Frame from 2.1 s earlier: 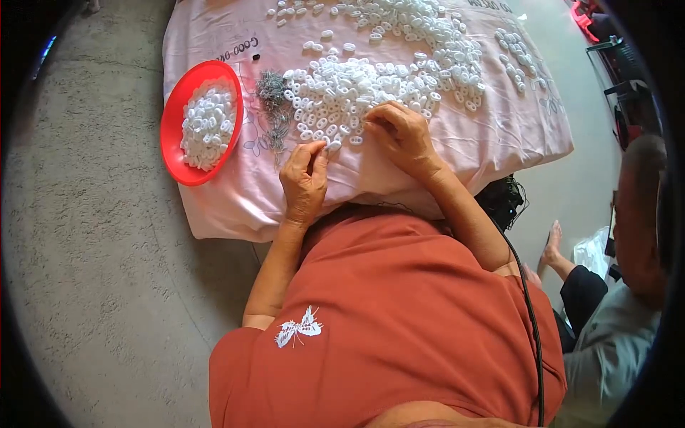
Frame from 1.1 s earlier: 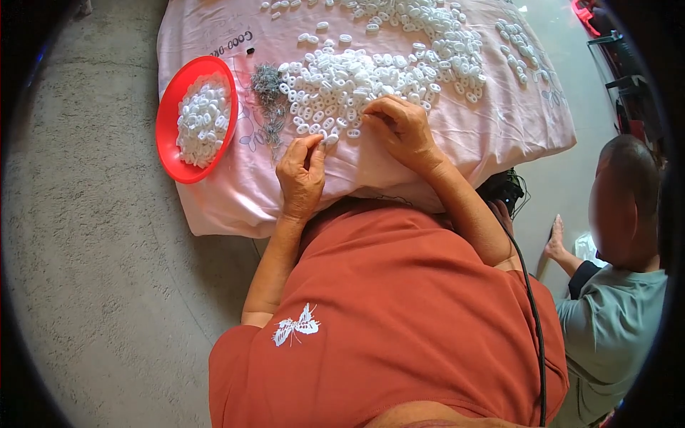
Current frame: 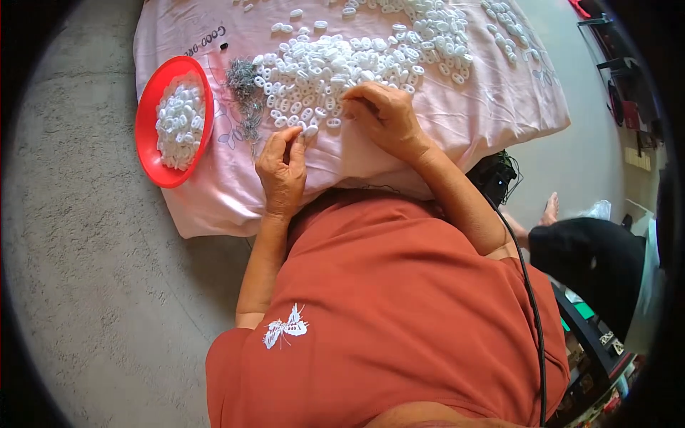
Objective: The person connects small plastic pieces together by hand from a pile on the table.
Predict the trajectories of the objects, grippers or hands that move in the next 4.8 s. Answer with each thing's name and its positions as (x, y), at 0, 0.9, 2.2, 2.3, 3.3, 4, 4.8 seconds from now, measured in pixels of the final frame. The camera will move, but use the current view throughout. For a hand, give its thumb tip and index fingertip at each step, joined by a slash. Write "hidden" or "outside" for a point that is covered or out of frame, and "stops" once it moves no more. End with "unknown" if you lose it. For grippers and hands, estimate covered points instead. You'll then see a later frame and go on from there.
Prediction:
left hand: (299, 139)/(299, 131) (288, 138)/(289, 130) (287, 138)/(289, 129) (287, 138)/(288, 129) (289, 137)/(289, 129) (316, 138)/(311, 125) (331, 102)/(327, 88)
right hand: (351, 104)/(349, 98) (336, 108)/(341, 101) (335, 108)/(345, 100) (335, 108)/(345, 99) (335, 106)/(344, 98) (372, 84)/(378, 60) (385, 81)/(390, 57)

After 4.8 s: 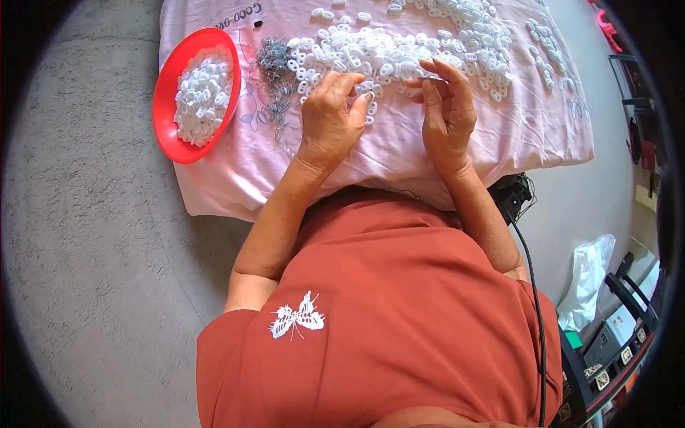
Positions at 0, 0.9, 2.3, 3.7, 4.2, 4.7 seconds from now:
left hand: (365, 97)/(363, 83) (370, 99)/(374, 101) (348, 99)/(348, 94) (375, 100)/(380, 98) (350, 104)/(352, 99) (361, 126)/(360, 119)
right hand: (424, 86)/(433, 63) (389, 101)/(387, 95) (391, 100)/(388, 101) (389, 104)/(387, 104) (393, 100)/(391, 100) (392, 99)/(391, 100)

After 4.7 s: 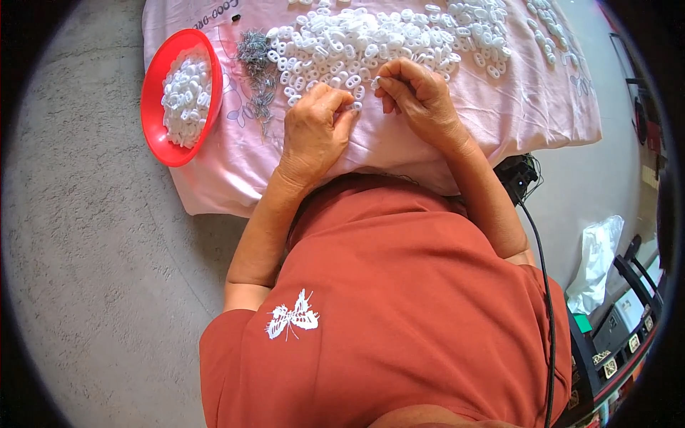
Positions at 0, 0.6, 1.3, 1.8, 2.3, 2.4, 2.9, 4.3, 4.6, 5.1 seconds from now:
white oval plastic shell: (354, 106) (348, 97) (356, 90) (357, 81) (358, 79) (359, 79) (361, 79) (371, 77) stops
left hand: (351, 112)/(349, 105) (342, 97)/(346, 87) (351, 92)/(359, 79) (354, 84)/(357, 71) (351, 82)/(355, 73) (354, 82)/(357, 73) (355, 83)/(357, 73) (370, 89)/(369, 67) (372, 88)/(371, 68) (368, 84)/(372, 68)

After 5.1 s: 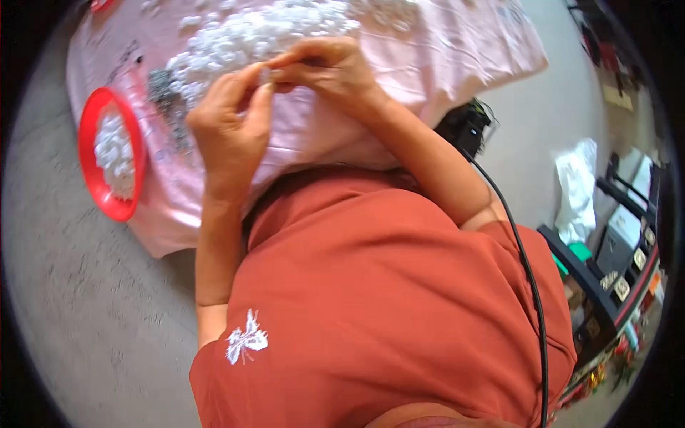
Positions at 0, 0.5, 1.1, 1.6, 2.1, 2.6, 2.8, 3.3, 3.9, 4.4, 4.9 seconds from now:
left hand: (265, 85)/(263, 67) (263, 87)/(259, 69) (272, 87)/(265, 67) (272, 86)/(270, 66) (276, 88)/(272, 72) (275, 87)/(275, 62) (274, 82)/(261, 47) (280, 97)/(267, 42) (276, 82)/(269, 62) (281, 87)/(273, 68) (279, 90)/(274, 64)
right hand: (278, 71)/(270, 66) (267, 78)/(261, 74) (285, 75)/(277, 67) (289, 74)/(279, 61) (289, 77)/(282, 70) (287, 79)/(280, 72) (283, 77)/(276, 68) (277, 86)/(274, 84) (281, 66)/(277, 71) (280, 61)/(277, 72) (280, 65)/(278, 78)

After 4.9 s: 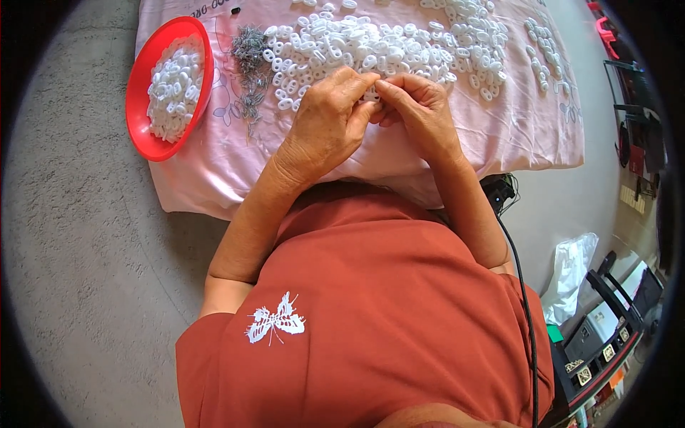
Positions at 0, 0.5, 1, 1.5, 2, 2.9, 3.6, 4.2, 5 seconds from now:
white oval plastic shell: (371, 94) (372, 100) (371, 103) (370, 106) (368, 106) (376, 106) (367, 111) (183, 80) hidden
left hand: (372, 105)/(378, 80) (367, 106)/(374, 92) (369, 104)/(369, 98) (370, 111)/(368, 100) (371, 115)/(369, 104) (375, 117)/(378, 99) (366, 118)/(367, 103) (190, 85)/(180, 78) (312, 101)/(313, 94)
right hand: (382, 84)/(373, 94) (380, 89)/(371, 100) (378, 92)/(369, 100) (377, 95)/(369, 104) (377, 98)/(369, 115) (384, 99)/(371, 111) (378, 103)/(368, 120) (371, 113)/(368, 111) (376, 115)/(372, 107)

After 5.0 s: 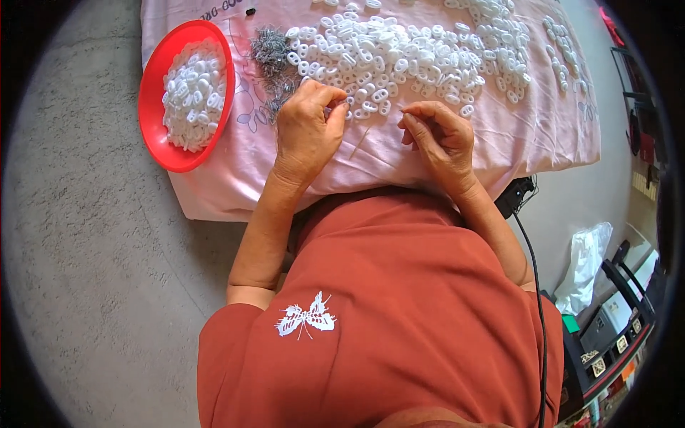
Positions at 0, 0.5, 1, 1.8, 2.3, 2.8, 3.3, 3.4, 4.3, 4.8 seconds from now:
white oval plastic shell: hidden (353, 125) (353, 125) (353, 125) (353, 125) (361, 117) (390, 114) (393, 111) (391, 120) (391, 120)
left hand: (341, 105)/(341, 98) (345, 100)/(346, 94) (413, 87)/(415, 83) (399, 98)/(403, 87) (343, 107)/(348, 100) (353, 118)/(351, 110) (378, 111)/(383, 105) (381, 109)/(388, 103) (303, 114)/(306, 105) (274, 132)/(275, 126)
right hand: (408, 120)/(403, 112) (407, 121)/(405, 117) (451, 108)/(457, 102) (414, 113)/(418, 99) (421, 109)/(420, 94) (422, 108)/(417, 92) (426, 109)/(420, 99) stops

